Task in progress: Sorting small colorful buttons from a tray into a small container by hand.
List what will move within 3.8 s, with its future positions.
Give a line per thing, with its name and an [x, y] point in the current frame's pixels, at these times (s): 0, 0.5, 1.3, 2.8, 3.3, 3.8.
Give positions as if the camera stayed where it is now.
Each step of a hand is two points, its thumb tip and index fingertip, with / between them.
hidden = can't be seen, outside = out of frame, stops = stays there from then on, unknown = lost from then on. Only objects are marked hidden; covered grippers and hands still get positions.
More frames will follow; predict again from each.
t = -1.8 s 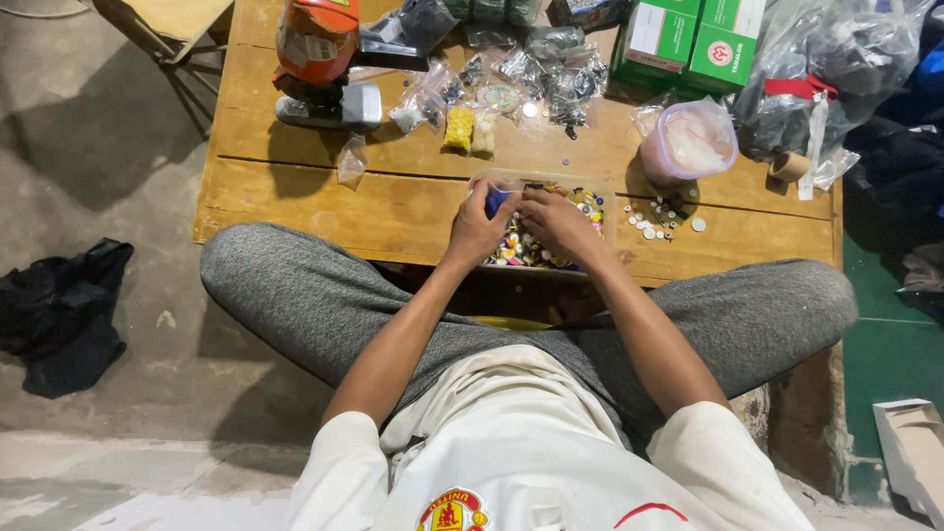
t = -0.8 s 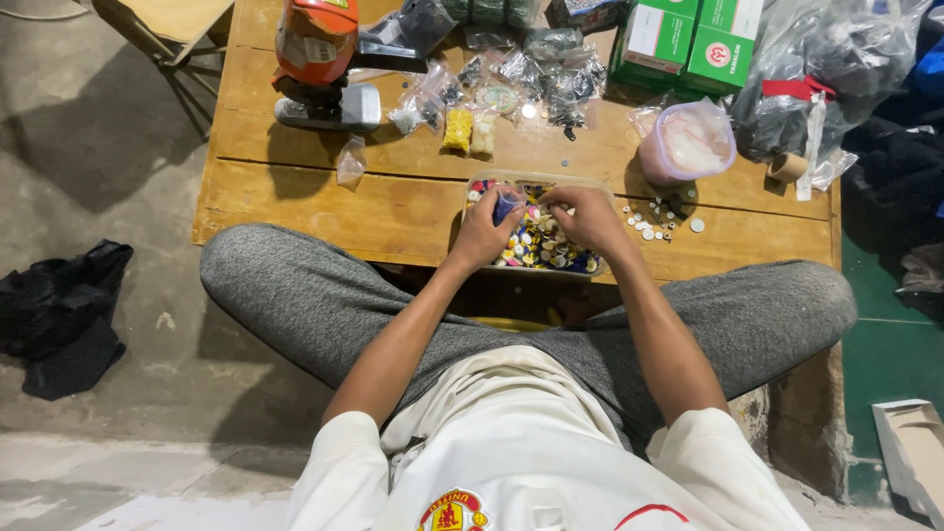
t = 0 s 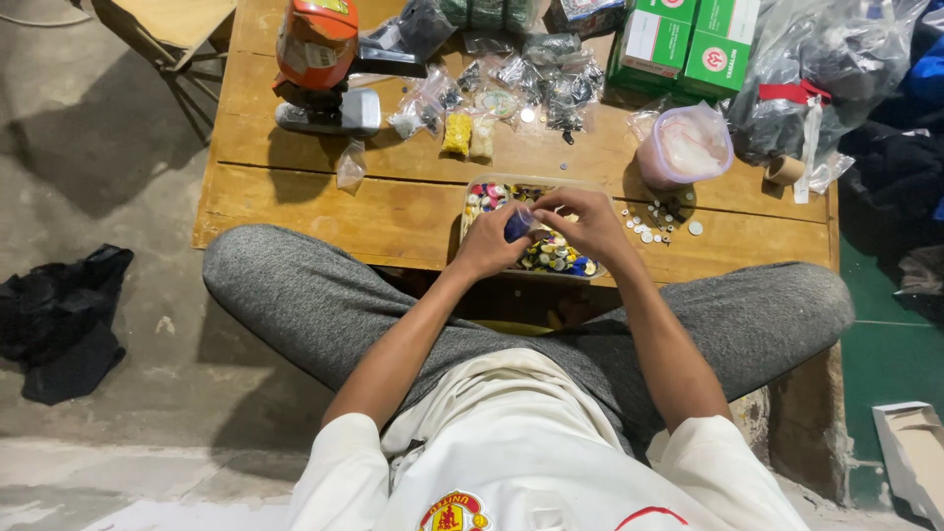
small clear bag of blue buttons: [519, 223] [512, 205] [509, 201] [516, 208] [509, 207] [506, 206]
left hand: [533, 241]/[530, 216] [535, 221]/[520, 192] [519, 211]/[512, 193] [529, 218]/[521, 198] [526, 211]/[518, 194] [524, 209]/[517, 196]
right hand: [535, 216]/[532, 203] [512, 242]/[513, 233] [550, 200]/[537, 188] [534, 229]/[537, 214] [538, 221]/[533, 207] [551, 207]/[549, 198]

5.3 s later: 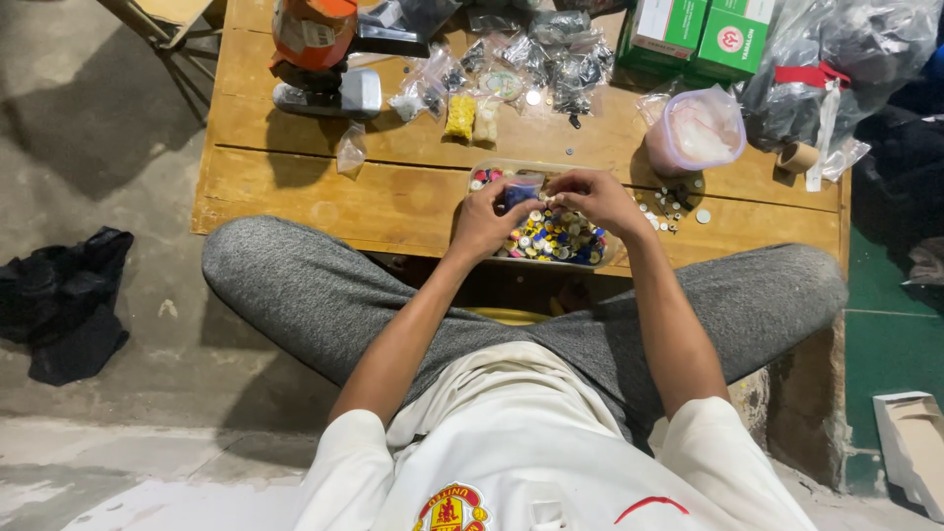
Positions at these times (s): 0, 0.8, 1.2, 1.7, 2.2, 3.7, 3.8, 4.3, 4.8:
left hand: [542, 206]/[527, 182] [541, 217]/[541, 200] [536, 225]/[533, 192] [539, 211]/[531, 186] [529, 210]/[519, 198] [525, 208]/[517, 189] [533, 214]/[521, 193] [533, 211]/[522, 190] [536, 213]/[528, 196]
right hand: [557, 197]/[548, 183] [552, 196]/[552, 187] [565, 191]/[561, 180] [535, 230]/[535, 199] [573, 206]/[558, 187] [579, 231]/[578, 226] [568, 260]/[569, 248] [564, 219]/[557, 201] [563, 216]/[557, 203]

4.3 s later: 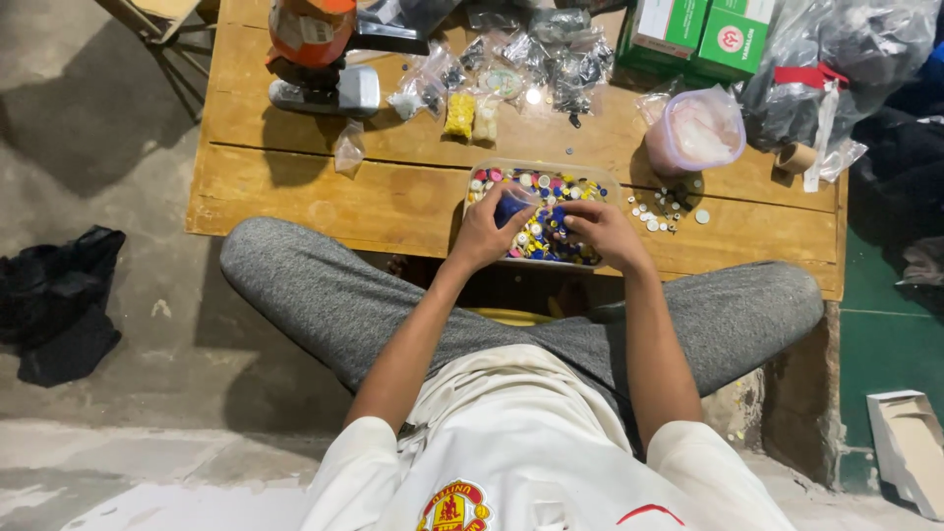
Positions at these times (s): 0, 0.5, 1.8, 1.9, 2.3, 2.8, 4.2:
right hand: [565, 219]/[558, 201] [564, 216]/[558, 203] [530, 223]/[526, 214] [491, 257]/[476, 248] [386, 506]/[353, 519] [399, 450]/[376, 464] unknown

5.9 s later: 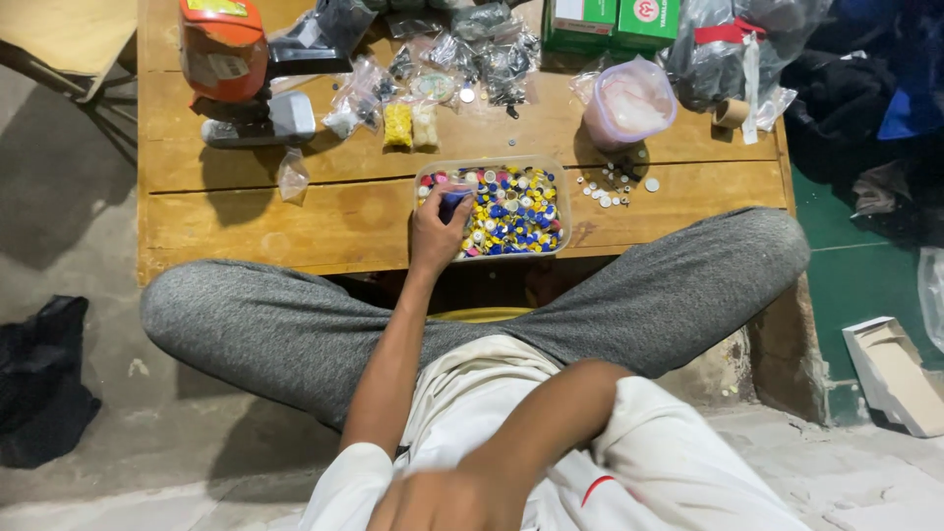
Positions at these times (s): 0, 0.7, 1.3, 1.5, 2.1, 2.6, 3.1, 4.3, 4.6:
small clear bag of blue buttons: [454, 202] [455, 201] [469, 211] [480, 218] [469, 211] [459, 202] [461, 204] [470, 208] [475, 214]
left hand: [471, 198]/[464, 192] [472, 195]/[461, 190] [492, 208]/[478, 199] [502, 224]/[493, 207] [489, 208]/[484, 197] [474, 205]/[461, 178] [477, 207]/[466, 182] [481, 218]/[477, 192] [485, 223]/[487, 196]
right hand: outside/[460, 523] [497, 222]/[496, 209] [499, 190]/[498, 194] [490, 201]/[496, 195] [505, 186]/[509, 181] [499, 204]/[496, 196] [505, 197]/[499, 199] [506, 202]/[509, 194] [508, 198]/[511, 190]

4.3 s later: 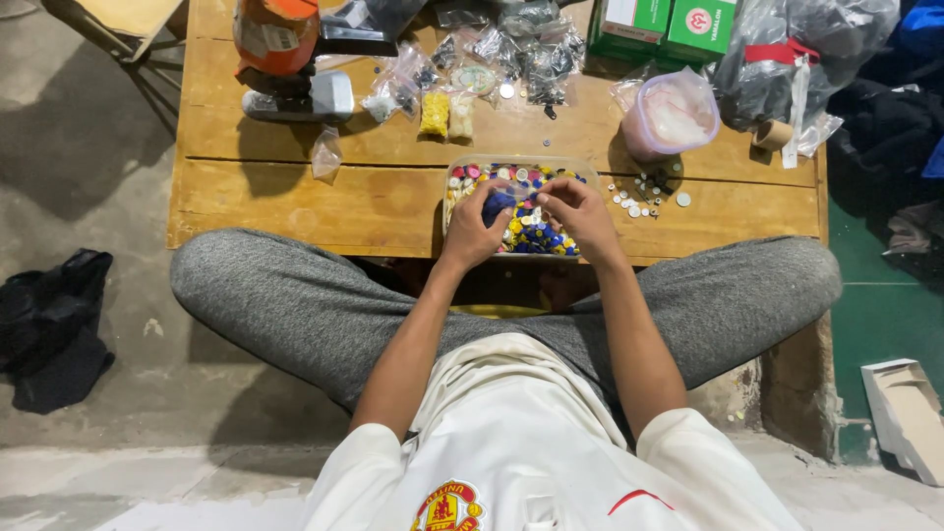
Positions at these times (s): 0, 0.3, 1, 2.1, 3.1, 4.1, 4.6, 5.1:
left hand: [511, 214]/[510, 187] [515, 219]/[520, 192] [515, 224]/[521, 197] [519, 207]/[493, 170] [511, 201]/[498, 175] [521, 206]/[511, 195] stops
right hand: [538, 199]/[541, 192] [540, 196]/[544, 188] [533, 199]/[537, 193] [520, 229]/[513, 209] [538, 195]/[534, 188] [543, 217]/[546, 212] [528, 218]/[524, 204] [551, 190]/[544, 181]

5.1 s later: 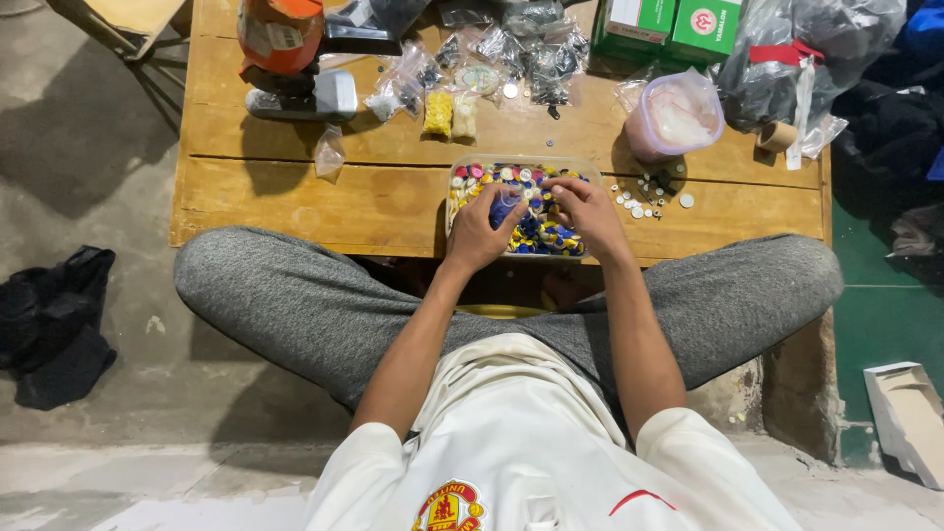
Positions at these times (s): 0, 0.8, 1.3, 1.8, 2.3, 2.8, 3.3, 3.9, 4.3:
right hand: [554, 190]/[547, 181] [560, 184]/[552, 179] [542, 195]/[543, 184] [534, 217]/[527, 206] [536, 198]/[541, 184] [547, 208]/[539, 195] [537, 215]/[528, 203] [546, 207]/[542, 181] [540, 200]/[546, 187]

